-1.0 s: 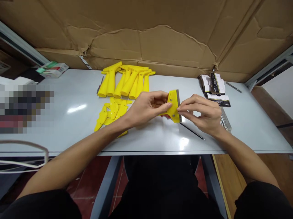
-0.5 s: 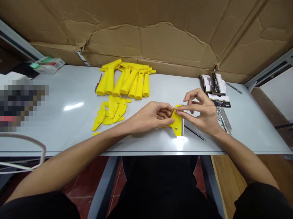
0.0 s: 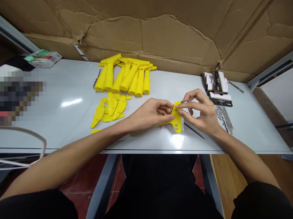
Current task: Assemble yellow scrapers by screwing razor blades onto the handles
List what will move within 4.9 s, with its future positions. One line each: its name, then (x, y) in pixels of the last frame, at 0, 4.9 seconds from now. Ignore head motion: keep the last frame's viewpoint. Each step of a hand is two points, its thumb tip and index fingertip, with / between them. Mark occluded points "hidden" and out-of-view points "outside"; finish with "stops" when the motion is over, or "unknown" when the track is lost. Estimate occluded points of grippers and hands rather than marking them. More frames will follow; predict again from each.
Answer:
yellow scraper with blade: (172, 119) (162, 116)
left hand: (176, 119)/(179, 114) (169, 115)/(171, 111)
right hand: (180, 113)/(175, 110) (160, 189)/(161, 184)

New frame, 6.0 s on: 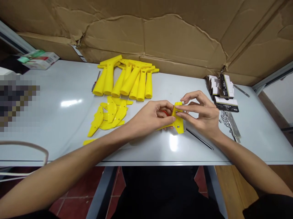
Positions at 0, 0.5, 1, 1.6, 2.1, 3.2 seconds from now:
yellow scraper with blade: (172, 121) (173, 121) (176, 123) (176, 123) (176, 123) (168, 105)
red-handled screwdriver: (190, 131) (190, 131) (190, 131) (190, 131) (190, 131) (189, 124)
left hand: (178, 121)/(177, 116) (178, 123)/(176, 116) (181, 126)/(177, 118) (183, 126)/(180, 119) (184, 126)/(179, 118) (168, 106)/(171, 104)
right hand: (178, 114)/(175, 110) (181, 115)/(177, 113) (182, 117)/(181, 114) (182, 117)/(180, 115) (183, 116)/(181, 114) (186, 121)/(178, 97)

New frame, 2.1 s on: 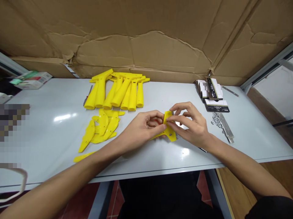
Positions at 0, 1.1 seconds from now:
yellow scraper with blade: (165, 130) (152, 115)
red-handled screwdriver: (201, 149) (181, 129)
left hand: (173, 132)/(169, 124) (152, 116)/(155, 113)
right hand: (172, 122)/(170, 121) (178, 126)/(168, 104)

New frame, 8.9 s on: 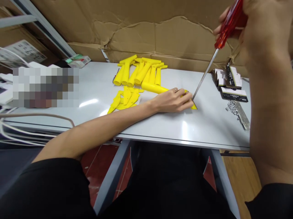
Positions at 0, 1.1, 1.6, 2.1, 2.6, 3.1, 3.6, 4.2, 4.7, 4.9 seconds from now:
yellow scraper with blade: (167, 92) (166, 92) (170, 91) (172, 77) (153, 38) (155, 47) (151, 47) (150, 44) (163, 54) (164, 52)
red-handled screwdriver: (217, 50) (203, 99) stops
black and white cardboard sleeve: (233, 77) (233, 77) (233, 77) (237, 69) (241, 62) (197, 80) (194, 81) (197, 80) (182, 88) (187, 87)
left hand: (187, 101)/(186, 100) (189, 102)/(189, 101) (185, 99)/(196, 97) (181, 90)/(196, 89) (165, 37)/(156, 46) (157, 28)/(155, 47) (143, 18)/(146, 40) (143, 22)/(144, 38) (159, 35)/(160, 55) (156, 33)/(159, 52)

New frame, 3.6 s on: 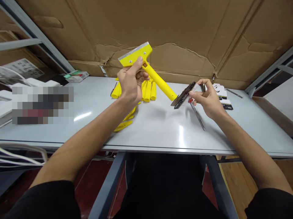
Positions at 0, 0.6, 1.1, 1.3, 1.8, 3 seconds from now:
yellow scraper with blade: (147, 68) (146, 66) (157, 73) (158, 72) (174, 85) (182, 100)
black and white cardboard sleeve: (184, 95) (186, 94) (175, 100) (179, 100) (190, 96) (176, 95)
left hand: (141, 49)/(143, 63) (141, 51)/(141, 61) (154, 61)/(155, 74) (151, 59)/(154, 72) (170, 87)/(167, 80) (178, 95)/(175, 89)
right hand: (190, 93)/(198, 86) (191, 90)/(191, 90) (180, 110)/(179, 96) (179, 107)/(180, 99) (189, 103)/(189, 96) (184, 103)/(175, 94)

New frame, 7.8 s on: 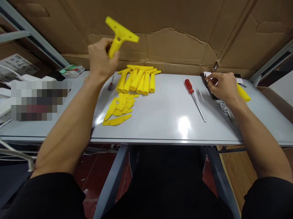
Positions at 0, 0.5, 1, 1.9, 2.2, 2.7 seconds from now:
yellow scraper handle without blade: (115, 45) (173, 111) (171, 105) (164, 114) (159, 109) (162, 103)
steel razor blade: hidden hidden hidden (232, 106) (201, 83) (194, 85)
left hand: (126, 56)/(121, 48) (173, 112)/(175, 112) (173, 109)/(176, 103) (170, 115)/(184, 112) (170, 107)/(180, 98) (179, 100)/(179, 85)
right hand: (210, 82)/(206, 79) (217, 80)/(213, 78) (224, 84)/(224, 86) unknown

